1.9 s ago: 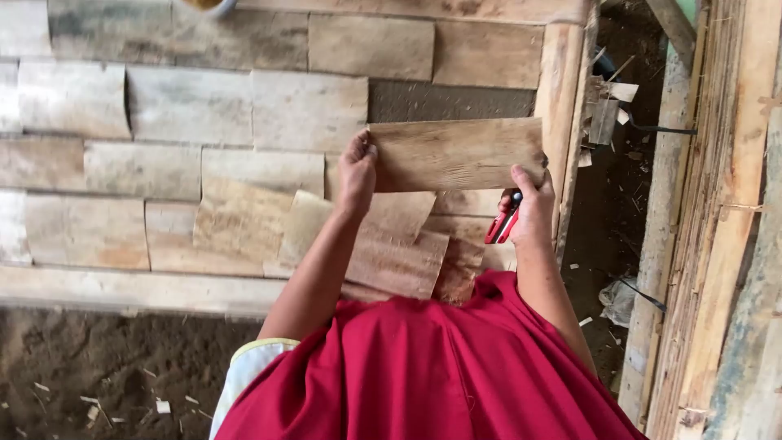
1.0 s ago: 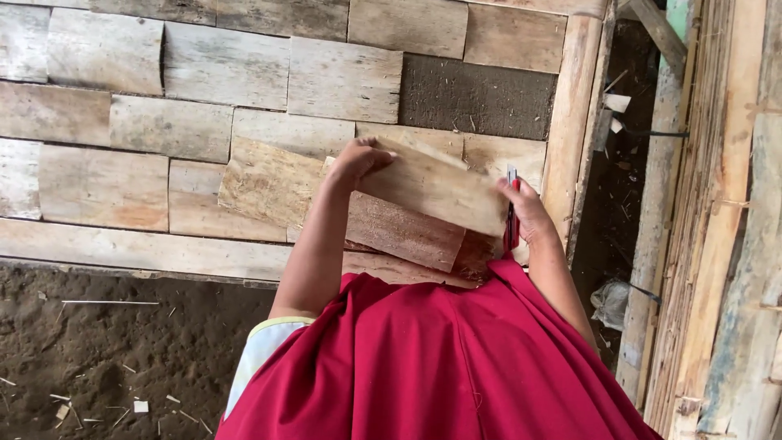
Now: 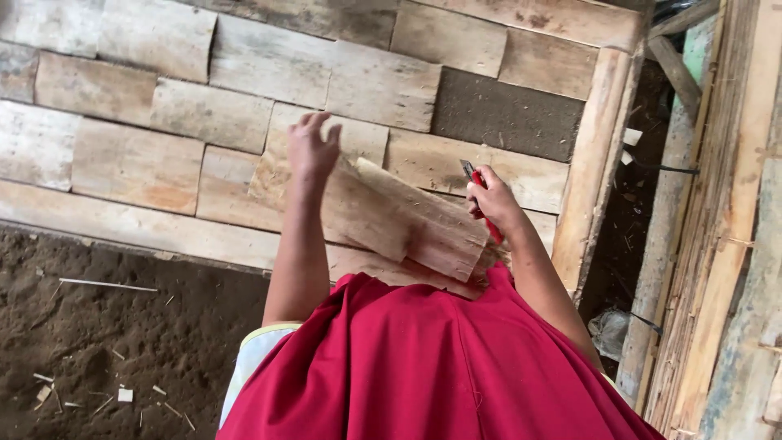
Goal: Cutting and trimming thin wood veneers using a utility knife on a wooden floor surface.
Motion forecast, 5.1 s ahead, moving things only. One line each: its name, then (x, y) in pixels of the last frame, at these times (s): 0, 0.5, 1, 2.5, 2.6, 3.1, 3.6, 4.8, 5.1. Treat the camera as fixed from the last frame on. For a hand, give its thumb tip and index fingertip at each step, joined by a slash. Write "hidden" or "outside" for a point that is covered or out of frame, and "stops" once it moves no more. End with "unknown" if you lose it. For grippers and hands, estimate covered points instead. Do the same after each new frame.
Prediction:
red utility knife: (481, 198) (539, 127) (523, 88) (526, 97) (527, 97) (530, 84) (533, 84) (542, 82) (548, 91)
left hand: (341, 129)/(332, 115) (462, 131)/(470, 101) (481, 77)/(484, 45) (474, 69)/(479, 53) (473, 70)/(478, 52) (475, 67)/(482, 46) (474, 66)/(480, 46) (488, 61)/(482, 32) (487, 59)/(483, 33)
right hand: (467, 187)/(468, 175) (522, 134)/(535, 123) (509, 96)/(526, 71) (498, 91)/(495, 88) (499, 92)/(495, 90) (506, 79)/(496, 80) (511, 79)/(501, 79) (518, 80)/(505, 75) (525, 83)/(514, 88)

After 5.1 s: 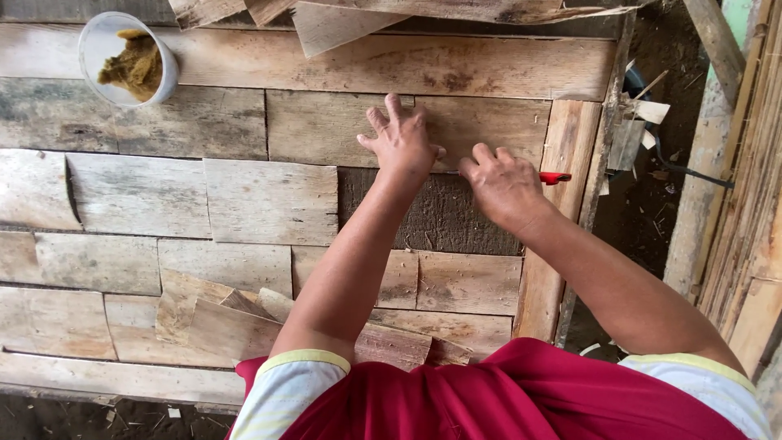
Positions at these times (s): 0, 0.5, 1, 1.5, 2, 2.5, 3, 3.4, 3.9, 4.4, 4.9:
red utility knife: (513, 176) (542, 178) (564, 177) (597, 179) (596, 192) (539, 242) (452, 295) (396, 320) (419, 288) (440, 289) (465, 296)
narrow tan veneer sheet: (243, 335) (243, 335) (243, 335) (243, 335) (243, 335) (243, 335) (243, 335) (288, 351) (292, 365) (284, 399) outside
wide pale veneer sheet with reddish side: (386, 346) (386, 346) (386, 346) (386, 346) (386, 346) (386, 346) (386, 346) (386, 346) (386, 346) (375, 333) (379, 317)
thin veneer sliver: hidden hidden hidden hidden (471, 240) (438, 253) (405, 265) (354, 324) (408, 320) stops
left hand: (432, 149)/(421, 116) (434, 151)/(421, 119) (433, 151)/(419, 119) (435, 150)/(420, 120) (434, 149)/(418, 118) (434, 154)/(413, 127) (339, 214)/(342, 203) (273, 281)/(266, 260) (282, 291)/(250, 271) (277, 308)/(275, 293) (323, 296)/(320, 273)
right hand: (483, 170)/(472, 172) (506, 171)/(497, 172) (532, 165)/(514, 168) (555, 169)/(544, 172) (561, 192)/(564, 180) (507, 233)/(507, 231) (447, 301)/(440, 289) (391, 324)/(387, 312) (411, 302)/(413, 285) (429, 306)/(430, 288) (454, 305)/(453, 289)

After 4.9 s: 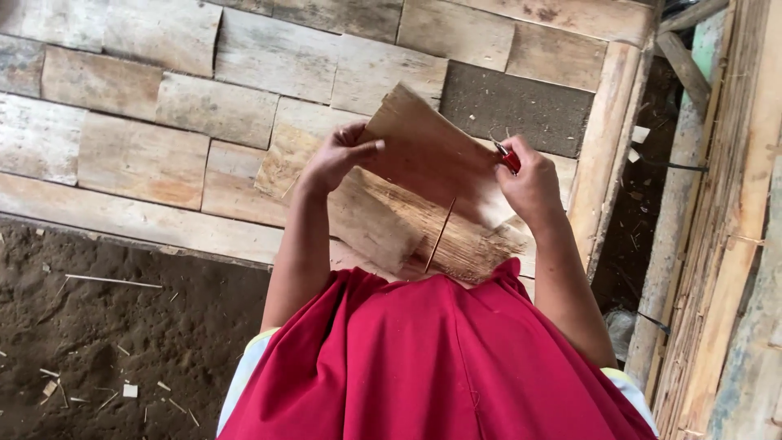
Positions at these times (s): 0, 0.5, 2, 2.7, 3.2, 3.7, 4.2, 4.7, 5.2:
red utility knife: (510, 159) (546, 191) (565, 172) (594, 155) (582, 130) (580, 122) (581, 107) (576, 109) (570, 95)
wide pale veneer sheet with reddish side: (437, 156) (456, 151) (471, 164) (514, 113) (496, 104) stops
left hand: (384, 147)/(383, 132) (376, 131)/(369, 117) (425, 177)/(450, 167) (488, 156)/(503, 111) (493, 143)/(502, 100) (494, 141)/(503, 100) (494, 132)/(500, 101) stops
right hand: (497, 170)/(499, 152) (525, 176)/(540, 176) (537, 161)/(570, 138) (586, 127)/(595, 134) (568, 107)/(580, 110) (566, 105)/(574, 110) (560, 109)/(570, 114) (558, 110)/(574, 112) (556, 97)/(565, 95)

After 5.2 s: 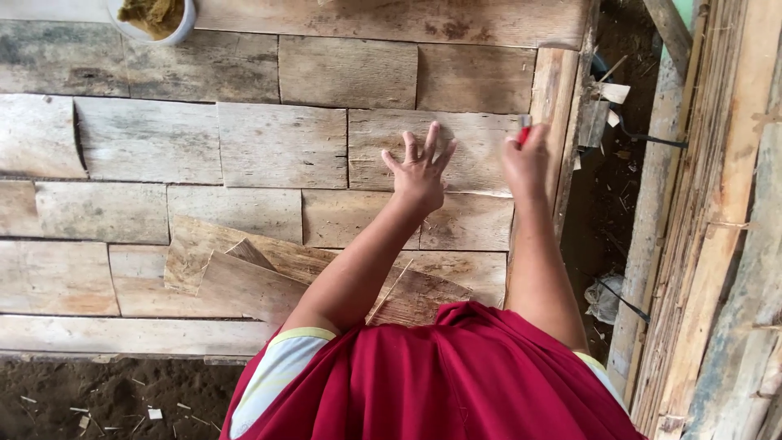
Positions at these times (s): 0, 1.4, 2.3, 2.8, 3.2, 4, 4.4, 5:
red utility knife: (523, 137) (469, 186) (468, 225) (475, 208) (469, 148) (468, 183) (465, 199) (463, 221)
right hand: (507, 141)/(518, 135) (461, 162)/(468, 162) (463, 203)/(465, 204) (469, 182)/(475, 188) (460, 138)/(469, 141) (460, 158)/(465, 159) (458, 173)/(464, 173) (458, 200)/(459, 199)

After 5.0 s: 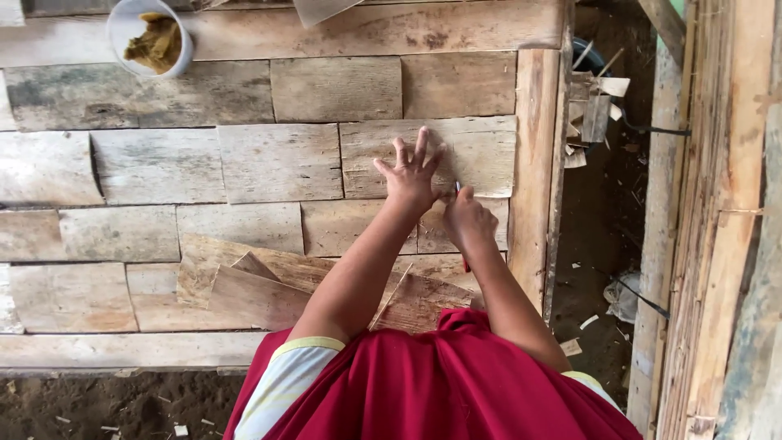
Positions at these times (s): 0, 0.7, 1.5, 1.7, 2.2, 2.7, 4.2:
red utility knife: (463, 226) (478, 215) (462, 171) (462, 181) (462, 200) (461, 224) (458, 191)
wide pale veneer sheet with reddish side: (428, 158) (429, 160) (429, 160) (429, 160) (429, 158) (427, 158) (410, 157)
right hand: (456, 205)/(458, 204) (460, 189)/(469, 193) (451, 146)/(460, 147) (450, 155)/(459, 155) (452, 176)/(461, 175) (452, 202)/(458, 201) (442, 194)/(456, 189)

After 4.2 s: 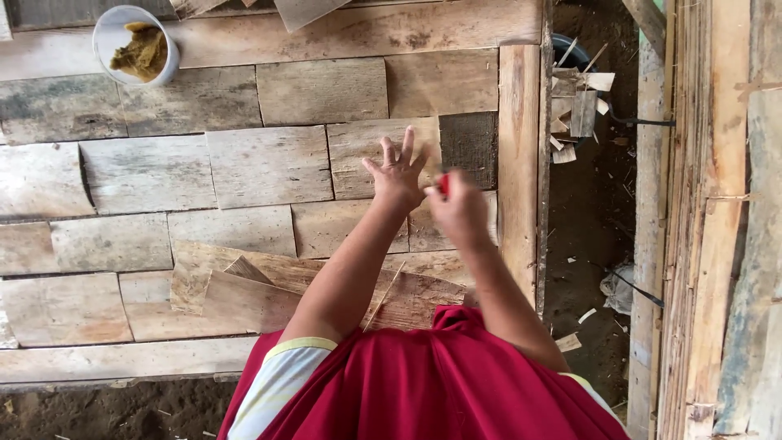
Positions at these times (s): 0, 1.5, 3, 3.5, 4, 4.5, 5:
red utility knife: (445, 187) (446, 144) (454, 223) (453, 218) (462, 206) (496, 194) (516, 183)
wide pale veneer sheet with reddish side: (397, 156) (415, 159) (416, 155) (414, 156) (411, 157) (415, 159) (425, 153)
left hand: (426, 190)/(423, 150) (427, 190)/(427, 148) (430, 189)/(424, 148) (427, 190)/(424, 146) (423, 192)/(425, 145) (426, 193)/(426, 144) (430, 189)/(430, 129)
right hand: (429, 191)/(442, 185) (440, 142)/(449, 139) (445, 202)/(449, 200) (444, 204)/(450, 203) (455, 197)/(463, 194) (487, 173)/(503, 173) (507, 170)/(521, 157)

